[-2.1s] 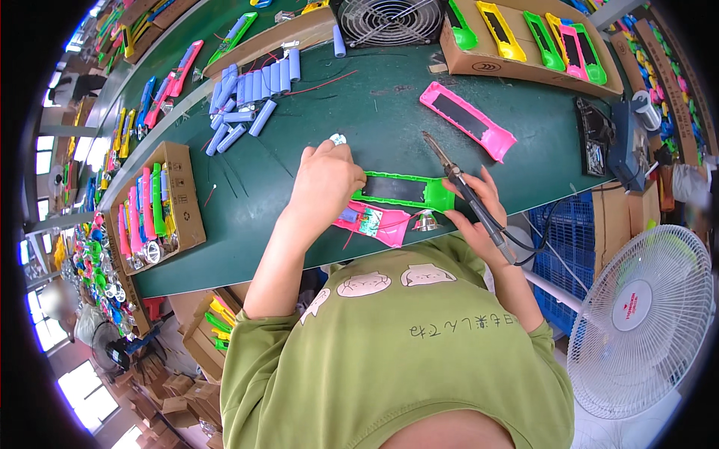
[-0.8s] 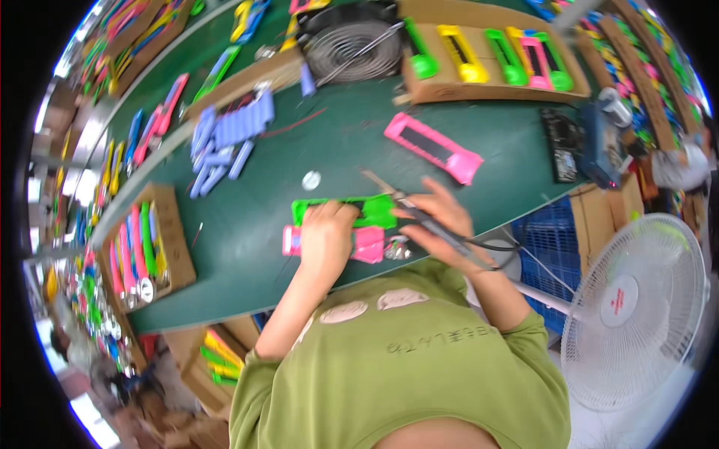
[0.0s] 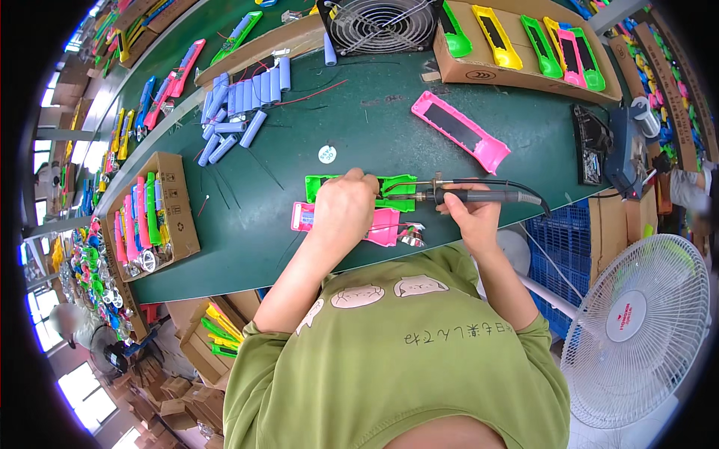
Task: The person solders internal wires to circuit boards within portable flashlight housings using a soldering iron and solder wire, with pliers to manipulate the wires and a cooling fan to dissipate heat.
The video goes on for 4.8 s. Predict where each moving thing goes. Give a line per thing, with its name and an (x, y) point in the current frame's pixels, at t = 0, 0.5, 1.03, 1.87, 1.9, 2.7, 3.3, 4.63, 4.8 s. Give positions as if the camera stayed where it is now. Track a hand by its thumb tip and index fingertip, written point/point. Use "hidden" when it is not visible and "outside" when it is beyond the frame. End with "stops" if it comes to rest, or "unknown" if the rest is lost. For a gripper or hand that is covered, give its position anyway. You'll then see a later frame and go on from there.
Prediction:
soldering iron: (466, 195) (475, 209) (411, 222) (443, 202) (443, 205) (461, 229) (473, 229) (468, 239) (467, 240)
green flashlight cover with solar panel: (362, 192) (361, 192) (360, 189) (368, 163) stops
pink flashlight body with circuit board: (348, 222) (348, 222) (348, 224) (360, 201) stops
left hand: (368, 192)/(369, 192) (369, 192)/(370, 192) (368, 193)/(368, 191) (378, 222)/(383, 210) (379, 219)/(381, 210) unknown
right hand: (445, 198)/(448, 186) (451, 210)/(453, 197) (388, 250)/(401, 197) (414, 219)/(421, 178) (418, 222)/(426, 184) (443, 228)/(447, 211) (456, 226)/(460, 210) (447, 236)/(453, 222) (446, 236)/(453, 223)

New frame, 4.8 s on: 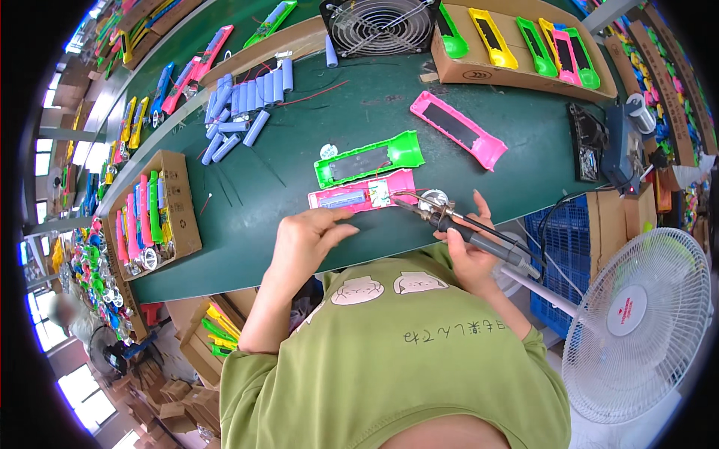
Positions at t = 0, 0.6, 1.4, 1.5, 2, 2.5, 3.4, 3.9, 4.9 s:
soldering iron: (466, 235) (464, 236) (459, 234) (459, 234) (481, 229) (505, 188) (515, 173) (510, 173) (506, 48)
green flashlight cover with solar panel: (368, 161) (368, 161) (368, 161) (368, 161) (368, 161) (368, 159) outside (261, 11) outside
pink flashlight body with circuit board: (362, 195) (362, 194) (361, 194) (362, 194) (361, 194) (364, 192) outside (274, 15) (273, 0)
pink flashlight body with circuit board: (180, 85) (180, 85) (180, 85) (180, 85) (180, 85) (180, 85) (180, 85) (180, 85) (352, 226)
left hand: (345, 229)/(342, 214) (366, 213)/(373, 202) (366, 217)/(374, 206) (368, 215)/(374, 206) (370, 212)/(374, 206) (314, 171)/(320, 153) (250, 12)/(229, 11) (247, 35)/(239, 22) (326, 220)/(313, 214)
right hand: (445, 231)/(452, 218) (442, 233)/(449, 220) (435, 232)/(442, 219) (435, 231)/(442, 219) (459, 223)/(466, 209) (485, 176)/(503, 159) (506, 169)/(517, 155) (493, 174)/(512, 155) (493, 59)/(506, 26)

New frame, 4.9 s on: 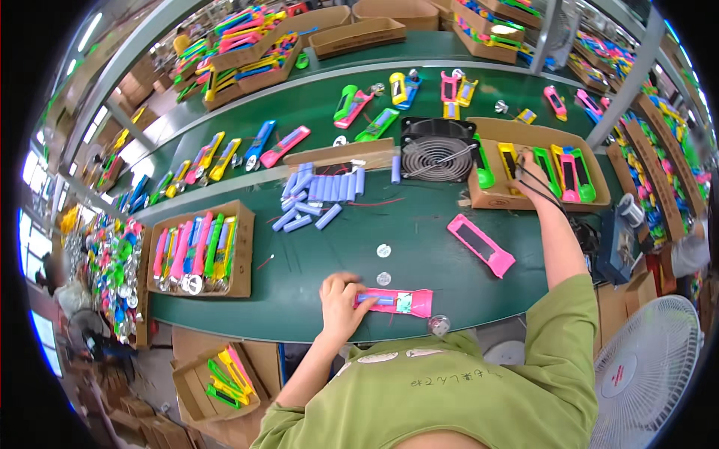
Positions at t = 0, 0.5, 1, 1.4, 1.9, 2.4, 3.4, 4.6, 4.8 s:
soldering iron: (521, 171) (522, 243) (461, 287) (462, 303) (459, 286) (460, 288) (472, 300) (483, 286) (483, 287)
yellow flashlight cover with solar panel: (511, 166) (472, 201) (424, 285) (417, 287) (415, 289) (416, 290) (424, 288) (403, 283) (403, 283)
left hand: (369, 297)/(360, 289) (402, 297)/(407, 287) (409, 280)/(411, 275) (382, 282)/(384, 280) (387, 284)/(389, 283) (385, 282)/(383, 283) (393, 284)/(396, 280) (406, 285)/(407, 286) unknown
right hand: (511, 181)/(523, 152) (498, 234)/(509, 203) (448, 297)/(457, 271) (444, 303)/(449, 287) (446, 284)/(445, 281) (449, 288)/(448, 282) (454, 309)/(466, 279) (466, 290)/(467, 281) (463, 290)/(464, 282)

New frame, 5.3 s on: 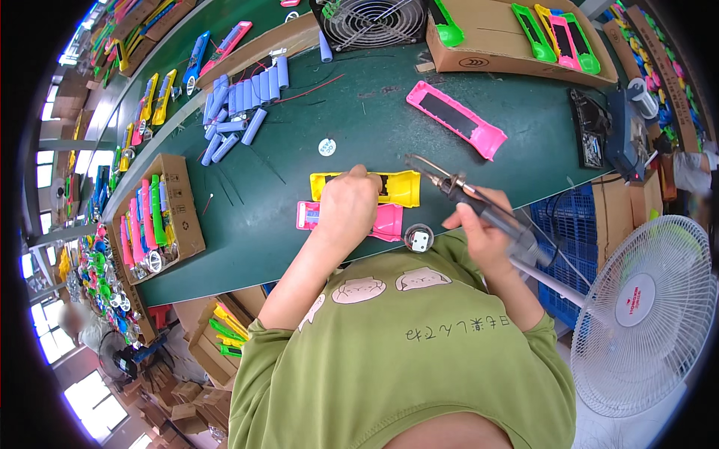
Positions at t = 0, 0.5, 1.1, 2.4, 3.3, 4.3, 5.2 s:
soldering iron: (481, 210) (414, 206) (443, 193) (477, 223) (470, 228) (467, 231) (479, 226)
pink flashlight body with circuit board: (352, 219) (359, 213) (360, 197) stops
yellow flashlight cover with solar panel: (366, 187) (368, 177) (371, 158) stops
left hand: (371, 190)/(372, 190) (367, 198)/(370, 189) (380, 209)/(382, 202) (368, 207)/(364, 204) (327, 239)/(337, 233) (365, 218)/(376, 206) (370, 220)/(378, 208)
right hand: (449, 211)/(456, 191) (399, 233)/(404, 180) (420, 212)/(429, 176) (450, 220)/(456, 205) (448, 228)/(454, 213) (443, 228)/(450, 215) (452, 222)/(457, 209)

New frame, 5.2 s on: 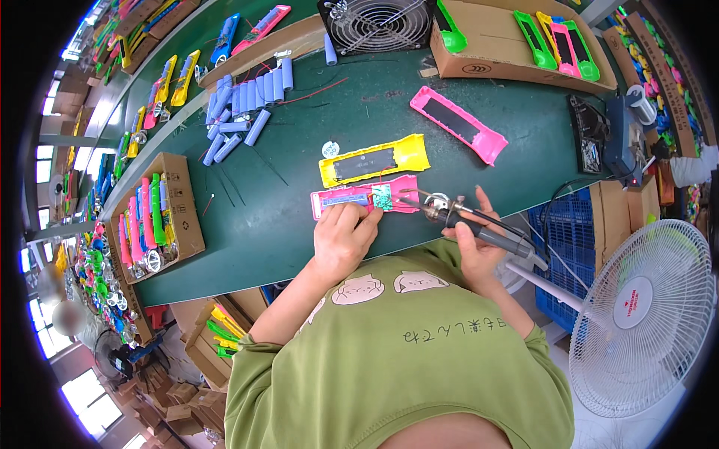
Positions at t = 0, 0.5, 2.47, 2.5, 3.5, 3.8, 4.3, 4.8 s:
soldering iron: (479, 230) (522, 192) (497, 172) (496, 174) (446, 221) (443, 188) stops
pink flashlight body with circuit board: (365, 199) (366, 197) (233, 22) stops
yellow flashlight cover with solar panel: (373, 162) (369, 160) (222, 22) stops
pink flashlight cover with solar panel: (457, 125) (457, 125) (456, 119) (455, 120) (388, 190) stops
blue flashlight body with circuit board: (225, 38) (225, 38) (375, 186) (383, 193) (361, 224) stops
left hand: (371, 223)/(379, 212) (322, 167)/(328, 151) (344, 213)/(351, 178) (351, 217)/(357, 182) (339, 190)/(340, 187) (342, 191)/(343, 191) stops
right hand: (453, 226)/(457, 213) (510, 184)/(516, 173) (483, 167)/(497, 145) (484, 166)/(496, 145) (426, 217)/(430, 201) (428, 186)/(427, 179) (423, 181)/(421, 178) (421, 186)/(419, 180)

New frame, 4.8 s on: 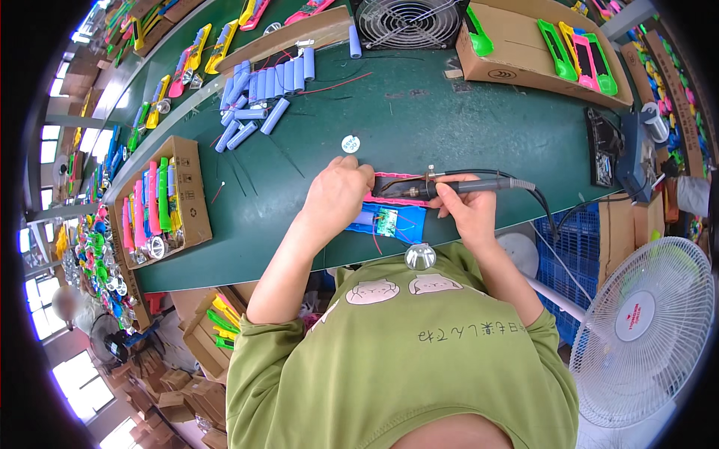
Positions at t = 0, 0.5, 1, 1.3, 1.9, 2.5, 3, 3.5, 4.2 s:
soldering iron: (458, 186) (485, 220) (492, 213) (478, 197) (465, 191) (458, 188) (490, 210) (477, 203) (472, 202)
left hand: (363, 184)/(363, 184) (362, 186)/(364, 186) (365, 189)/(364, 187) (366, 187)/(360, 183) (366, 185)/(362, 183) (366, 186)/(362, 183) (364, 187)/(362, 184) (362, 186)/(361, 183) (400, 221)/(411, 212)
right hand: (440, 187)/(438, 180) (457, 215)/(465, 195) (467, 212)/(475, 193) (449, 211)/(464, 180) (452, 190)/(451, 181) (436, 189)/(436, 180) (466, 209)/(478, 190) (449, 216)/(464, 182) (447, 209)/(457, 177)

